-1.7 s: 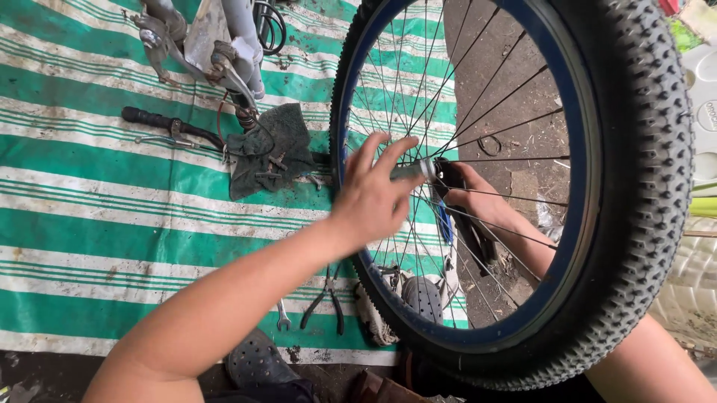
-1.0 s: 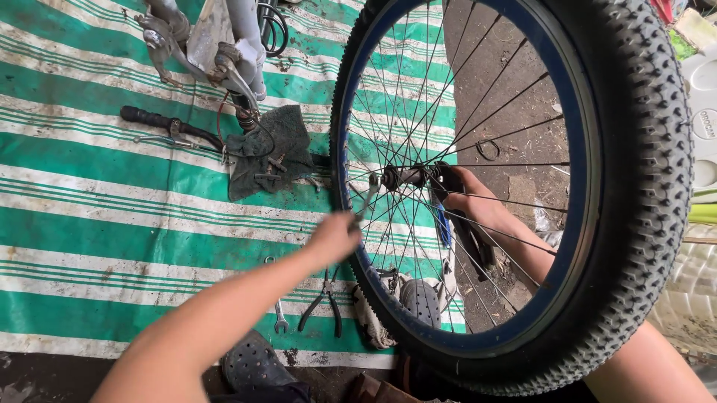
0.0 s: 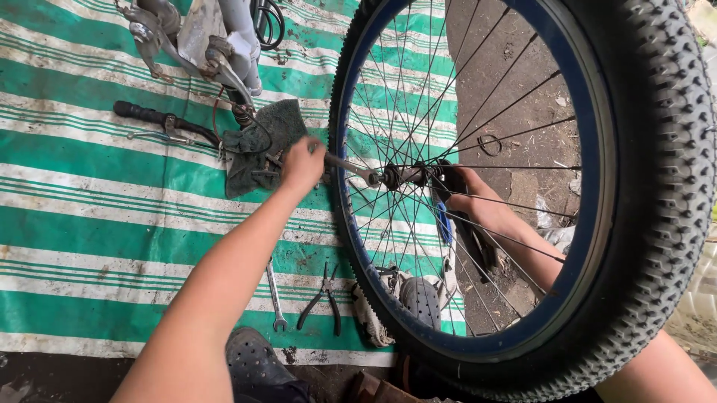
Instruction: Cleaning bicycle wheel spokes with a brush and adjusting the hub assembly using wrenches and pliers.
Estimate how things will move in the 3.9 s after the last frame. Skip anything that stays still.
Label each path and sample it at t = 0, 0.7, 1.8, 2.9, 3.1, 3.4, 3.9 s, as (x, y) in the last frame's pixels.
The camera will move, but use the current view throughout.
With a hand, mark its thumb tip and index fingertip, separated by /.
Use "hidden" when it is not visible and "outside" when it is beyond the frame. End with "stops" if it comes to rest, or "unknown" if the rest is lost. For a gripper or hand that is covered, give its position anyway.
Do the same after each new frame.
silver open-end wrench: (345, 166) (387, 223) (370, 215) (370, 212) (371, 229) (341, 168) (376, 163)
left hand: (324, 151)/(321, 145) (406, 252)/(388, 197) (381, 248)/(375, 244) (382, 227)/(372, 230) (377, 248)/(374, 260) (356, 199)/(350, 188) (370, 185)/(368, 169)

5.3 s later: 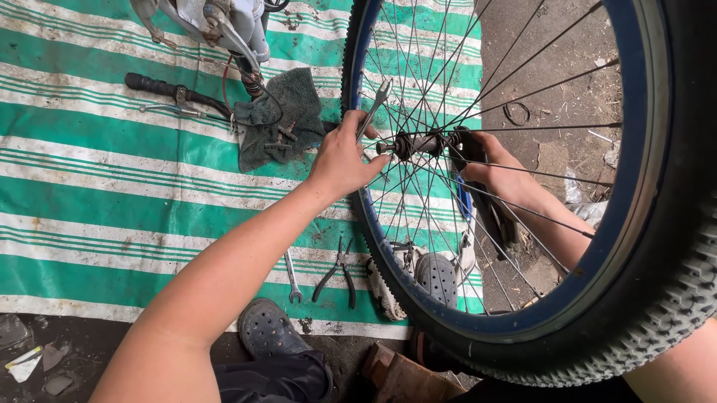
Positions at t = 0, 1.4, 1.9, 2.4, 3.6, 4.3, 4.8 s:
silver open-end wrench: (370, 115) (377, 118) (365, 120) (298, 208) (370, 177) (383, 183) (384, 180)
left hand: (383, 155)/(371, 125) (380, 158)/(374, 126) (368, 136)/(361, 127) (302, 224)/(292, 213) (366, 193)/(368, 177) (385, 198)/(380, 181) (387, 194)/(382, 178)

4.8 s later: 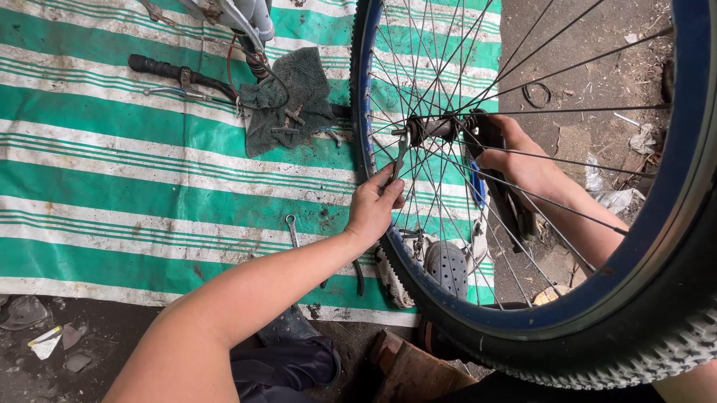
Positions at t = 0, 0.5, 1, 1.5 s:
silver open-end wrench: (397, 166) (415, 184) (431, 82) (385, 114)
left hand: (399, 180)/(394, 163) (424, 196)/(407, 154) (431, 98)/(430, 92) (384, 99)/(382, 96)

